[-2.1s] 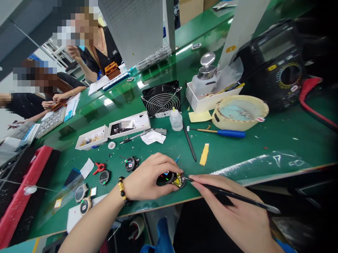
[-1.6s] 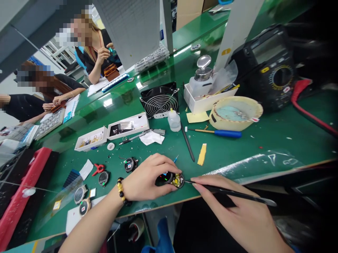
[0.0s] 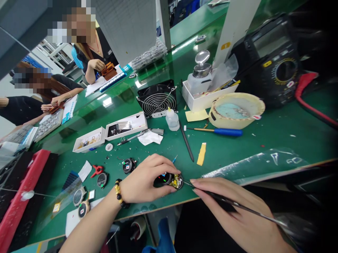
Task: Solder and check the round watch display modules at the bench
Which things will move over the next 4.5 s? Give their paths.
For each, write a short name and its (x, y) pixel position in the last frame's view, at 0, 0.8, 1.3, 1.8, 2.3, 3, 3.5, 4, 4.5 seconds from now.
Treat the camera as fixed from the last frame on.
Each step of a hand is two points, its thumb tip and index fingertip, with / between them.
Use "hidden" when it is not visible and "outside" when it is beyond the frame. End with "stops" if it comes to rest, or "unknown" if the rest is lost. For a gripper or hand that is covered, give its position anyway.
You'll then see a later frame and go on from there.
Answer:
long black tweezers: (232, 203) (233, 211) (227, 223) (227, 219) (233, 209) (236, 212) (221, 228) (232, 198) (213, 166)
right hand: (286, 190)/(281, 185) (291, 194)/(279, 192) (292, 197)/(273, 191) (284, 196)/(269, 183) (282, 188)/(280, 188) (283, 191)/(279, 190) (287, 200)/(271, 193) (279, 182)/(277, 187) (268, 170)/(273, 178)

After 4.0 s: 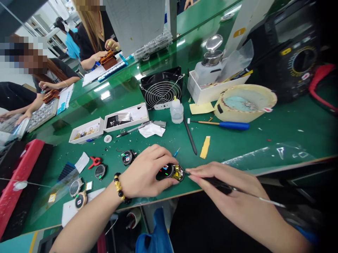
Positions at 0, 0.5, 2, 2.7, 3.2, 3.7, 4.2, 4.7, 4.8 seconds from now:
long black tweezers: (233, 189) (213, 157) (200, 149) (214, 165) (221, 171) (222, 171) (223, 169) (216, 162) (213, 159)
right hand: (283, 174)/(280, 179) (272, 162)/(276, 170) (264, 165)/(273, 166) (273, 171)/(278, 176) (274, 172)/(277, 181) (274, 171)/(277, 178) (272, 169)/(276, 177) (272, 169)/(276, 174) (270, 170)/(276, 174)

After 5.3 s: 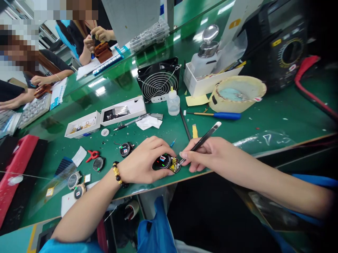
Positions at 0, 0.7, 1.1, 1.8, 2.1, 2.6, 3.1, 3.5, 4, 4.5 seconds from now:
long black tweezers: (201, 143) (215, 153) (229, 173) (234, 184) (230, 187) (227, 196) (225, 209) (223, 209) (222, 208) (226, 205)
right hand: (261, 156)/(269, 158) (270, 158)/(268, 163) (277, 165)/(274, 168) (285, 170)/(277, 168) (282, 170)/(275, 169) (282, 173)/(270, 171) (278, 177)/(268, 175) (283, 180)/(268, 176) (285, 178)/(267, 174) (280, 177)/(271, 174)

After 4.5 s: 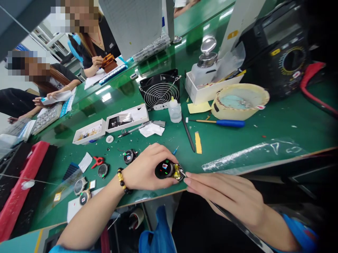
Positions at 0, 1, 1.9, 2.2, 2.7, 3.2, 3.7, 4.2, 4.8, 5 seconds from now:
round watch display module with open casing: (168, 170) (167, 171) (171, 175) (171, 177) (174, 178) (177, 179) (180, 180) (182, 180) (185, 181) (185, 181)
long black tweezers: (228, 215) (214, 155) (206, 153) (224, 153) (215, 182) (215, 187) (216, 187) (219, 187) (221, 191) (221, 191)
right hand: (284, 188)/(274, 184) (273, 158)/(275, 167) (270, 159)/(274, 167) (286, 145)/(282, 159) (277, 168)/(273, 160) (276, 168)/(271, 166) (275, 166)/(271, 164) (278, 167)/(273, 164) (278, 168)/(272, 166) (279, 168)/(271, 167)

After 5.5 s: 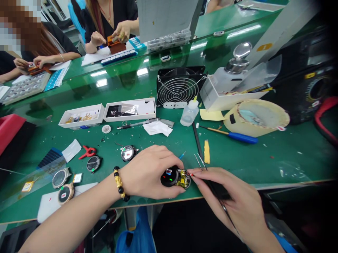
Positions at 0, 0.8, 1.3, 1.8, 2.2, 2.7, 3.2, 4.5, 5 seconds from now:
round watch display module with open casing: (175, 177) (162, 174) (162, 165) (109, 177) (111, 181) (127, 182) (124, 183) hidden hidden
long black tweezers: (218, 196) (206, 191) (216, 166) (178, 187) hidden hidden hidden hidden hidden
left hand: (270, 190)/(269, 172) (266, 192)/(261, 163) (267, 186)/(273, 164) (254, 158)/(261, 136) (242, 133)/(231, 107) (235, 135)/(240, 115) (234, 135)/(240, 114) unknown
right hand: (283, 178)/(279, 176) (284, 176)/(281, 172) (321, 171)/(313, 157) (284, 156)/(267, 140) (234, 99)/(213, 115) (231, 125)/(225, 119) (240, 110)/(224, 118) (252, 113)/(218, 145) unknown

